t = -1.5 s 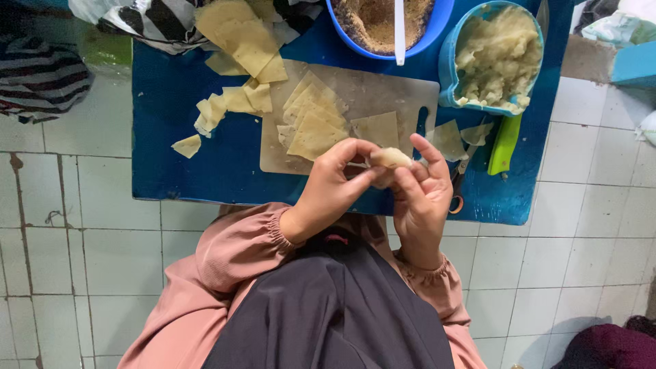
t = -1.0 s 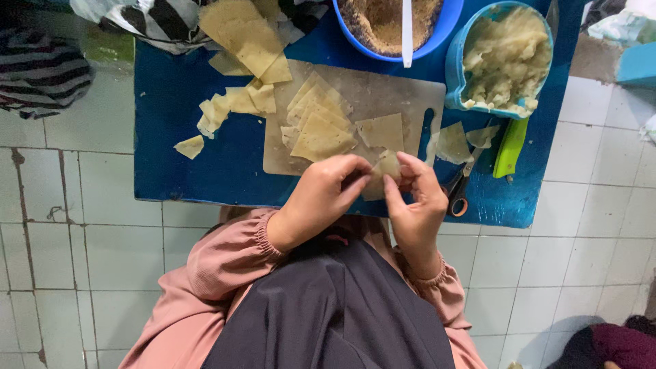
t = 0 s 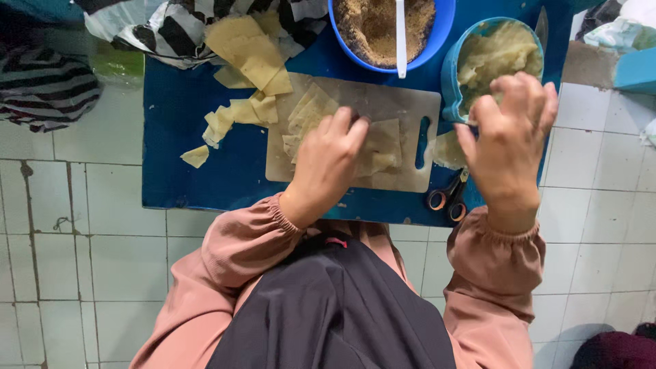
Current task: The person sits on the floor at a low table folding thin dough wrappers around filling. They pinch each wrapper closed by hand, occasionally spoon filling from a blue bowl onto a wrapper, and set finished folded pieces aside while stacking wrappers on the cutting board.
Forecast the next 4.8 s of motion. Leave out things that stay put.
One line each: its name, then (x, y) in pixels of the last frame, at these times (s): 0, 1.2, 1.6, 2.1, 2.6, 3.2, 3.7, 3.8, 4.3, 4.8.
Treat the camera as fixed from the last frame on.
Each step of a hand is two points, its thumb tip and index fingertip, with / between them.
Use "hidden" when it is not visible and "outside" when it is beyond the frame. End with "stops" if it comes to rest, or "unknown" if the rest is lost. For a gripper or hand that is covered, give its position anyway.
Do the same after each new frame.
white plastic spoon: (401, 33) (401, 33) (445, 31) outside outside (457, 16) (439, 159) (426, 169) (431, 153) (383, 29)
left hand: (353, 143)/(363, 120) (364, 131)/(364, 120) (370, 137)/(364, 123) (377, 133)/(365, 125) (371, 136)/(366, 126) (370, 137)/(364, 129) (370, 138)/(368, 129) (372, 137)/(370, 131) (373, 139)/(376, 130) (365, 154)/(365, 151)
right hand: (457, 129)/(475, 125) (410, 73)/(424, 60) (471, 53)/(463, 45) outside outside outside/(499, 6) (486, 167)/(471, 165) (460, 185)/(451, 178) (445, 181)/(449, 181) (432, 114)/(436, 117)

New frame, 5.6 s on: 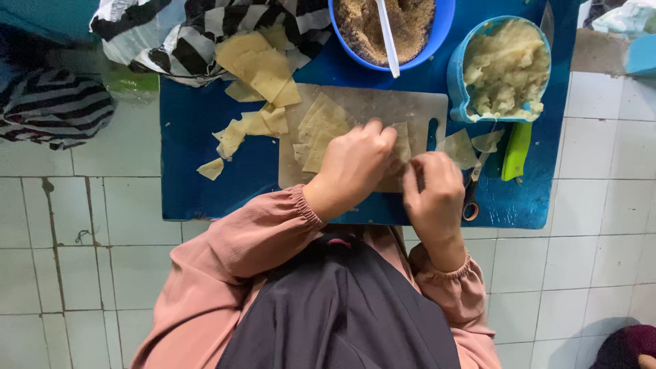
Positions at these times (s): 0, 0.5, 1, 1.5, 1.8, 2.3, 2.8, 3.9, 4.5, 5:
left hand: (392, 159)/(384, 146) (376, 159)/(372, 156) (361, 166)/(370, 158) (370, 156)/(373, 150) (376, 151)/(378, 144) (381, 143)/(385, 146) (369, 152)/(377, 148) (371, 148)/(376, 143) (372, 146)/(375, 141) (376, 151)/(378, 148)
right hand: (408, 166)/(414, 164) (396, 164)/(395, 150) (389, 157)/(398, 161) (394, 164)/(396, 153) (396, 149)/(402, 149) (404, 161)/(407, 152) (406, 153)/(408, 145) (398, 156)/(403, 146) (395, 157)/(397, 149) (396, 160)/(401, 153)

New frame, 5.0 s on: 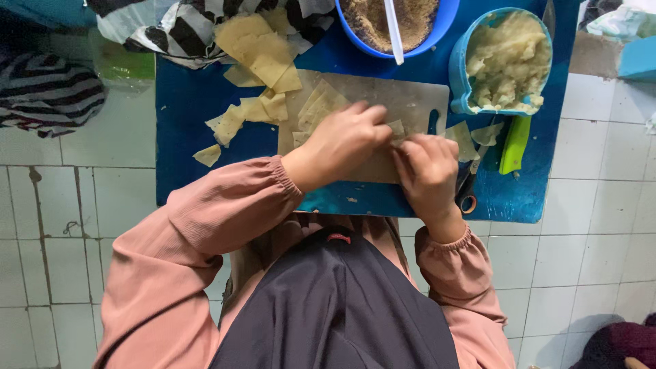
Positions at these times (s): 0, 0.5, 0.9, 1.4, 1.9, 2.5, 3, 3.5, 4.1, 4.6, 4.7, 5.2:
green-handled knife: (520, 129) (520, 129) (520, 129) (520, 129) (520, 129) (520, 129) (577, 161) (441, 222) (417, 226) (494, 124) (451, 95) (518, 178)
thin dough wrapper: (396, 131) (396, 131) (394, 124) (392, 114) hidden hidden hidden hidden hidden hidden hidden hidden
left hand: (375, 143)/(377, 139) (377, 140)/(377, 135) (379, 144)/(386, 121) (343, 140)/(357, 94) (311, 158)/(311, 127) (324, 161)/(320, 147) (347, 173)/(343, 147) (396, 178)/(369, 145) (401, 180)/(380, 133) (310, 201)/(302, 206) (294, 193)/(282, 181) (320, 149)/(320, 118)
right hand: (394, 151)/(399, 144) (398, 146)/(401, 133) (404, 140)/(409, 122) (399, 123)/(402, 103) outside (495, 164)/(522, 161) (551, 199)/(590, 173) (455, 255)/(456, 224) (438, 242)/(427, 211) (472, 161)/(506, 111) (467, 121)/(474, 74) (488, 209)/(524, 183)

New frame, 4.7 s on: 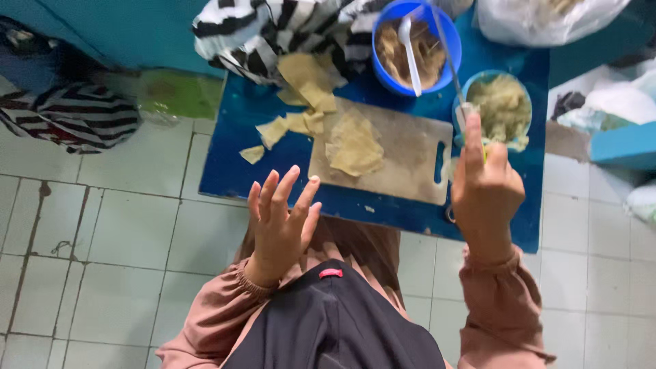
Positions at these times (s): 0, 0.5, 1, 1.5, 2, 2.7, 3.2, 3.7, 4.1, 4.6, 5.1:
green-handled knife: (464, 108) (514, 206) (489, 171) stops
thin dough wrapper: hidden hidden hidden hidden hidden hidden hidden hidden (355, 150) (361, 154) (400, 168)
left hand: (318, 205)/(311, 190) (345, 170)/(349, 142) (341, 169)/(344, 141) (343, 171)/(345, 144) (346, 167)/(347, 144) (343, 174)/(344, 156) (341, 173)/(344, 155) (340, 173)/(343, 155) (338, 155)/(338, 135) (343, 149)/(338, 130) (339, 150)/(337, 134)
right hand: (469, 155)/(474, 114) (488, 249)/(518, 223) (491, 168)/(499, 145) (483, 162)/(488, 152) (473, 165)/(473, 152) (388, 166)/(359, 147) (393, 139)/(366, 110) (404, 148)/(377, 114) (384, 180)/(366, 159) (379, 182)/(360, 163) (425, 190)/(416, 166)

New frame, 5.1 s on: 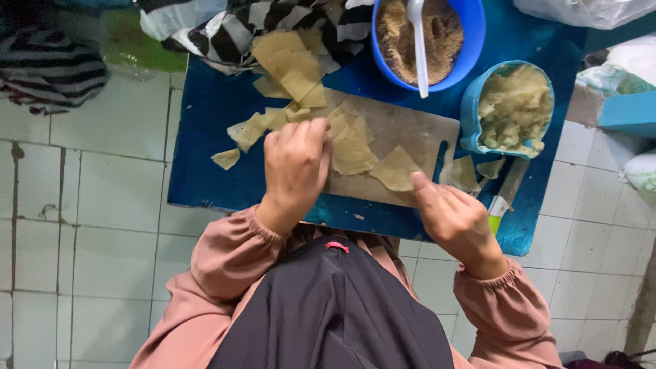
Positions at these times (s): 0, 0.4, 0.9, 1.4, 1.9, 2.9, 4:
white plastic spoon: (419, 44) (419, 44) (415, 38) (440, 42) (480, 52) (423, 179) (429, 50)
thin dough wrapper: (396, 169) (417, 175) (417, 175) (410, 174) (400, 167) (400, 164) (391, 160)
left hand: (329, 142)/(327, 127) (333, 160)/(337, 142) (382, 183)/(388, 175) (383, 185)/(387, 175) (377, 166)/(388, 141) (383, 171)/(390, 153) (376, 174)/(385, 163)
right hand: (421, 192)/(414, 168) (447, 138)/(447, 117) (407, 92)/(399, 78) (452, 21)/(442, 29) (523, 37)/(504, 40) (427, 207)/(425, 205) (403, 169)/(415, 155)

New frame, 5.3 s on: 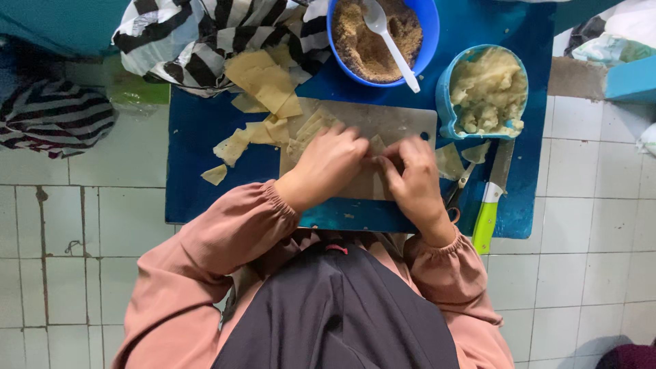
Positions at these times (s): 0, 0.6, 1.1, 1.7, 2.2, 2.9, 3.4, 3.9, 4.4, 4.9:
white plastic spoon: (393, 47) (393, 47) (393, 47) (393, 47) (393, 47) (394, 40) (409, 42) (454, 116) (402, 192) (419, 153)
thin dough wrapper: (375, 150) (372, 165) (373, 155) hidden hidden hidden hidden hidden hidden hidden
thin dough wrapper: hidden hidden hidden (324, 143) (332, 151) (388, 163) (389, 168) (376, 168) stops
left hand: (360, 161)/(358, 156) (356, 175)/(359, 170) (358, 164)/(368, 135) (297, 131)/(295, 109) (309, 125)/(305, 124) (369, 167)/(365, 160) (374, 169)/(374, 157) (367, 184)/(365, 142) (357, 167)/(357, 125) (370, 174)/(369, 138)
right hand: (383, 160)/(386, 157) (377, 175)/(379, 167) (379, 167)/(384, 147) (538, 12)/outside (368, 190)/(358, 175) (410, 62)/(421, 54) (436, 16)/(419, 28) (511, 110)/(486, 113) (423, 207)/(416, 197) (429, 180)/(428, 176)

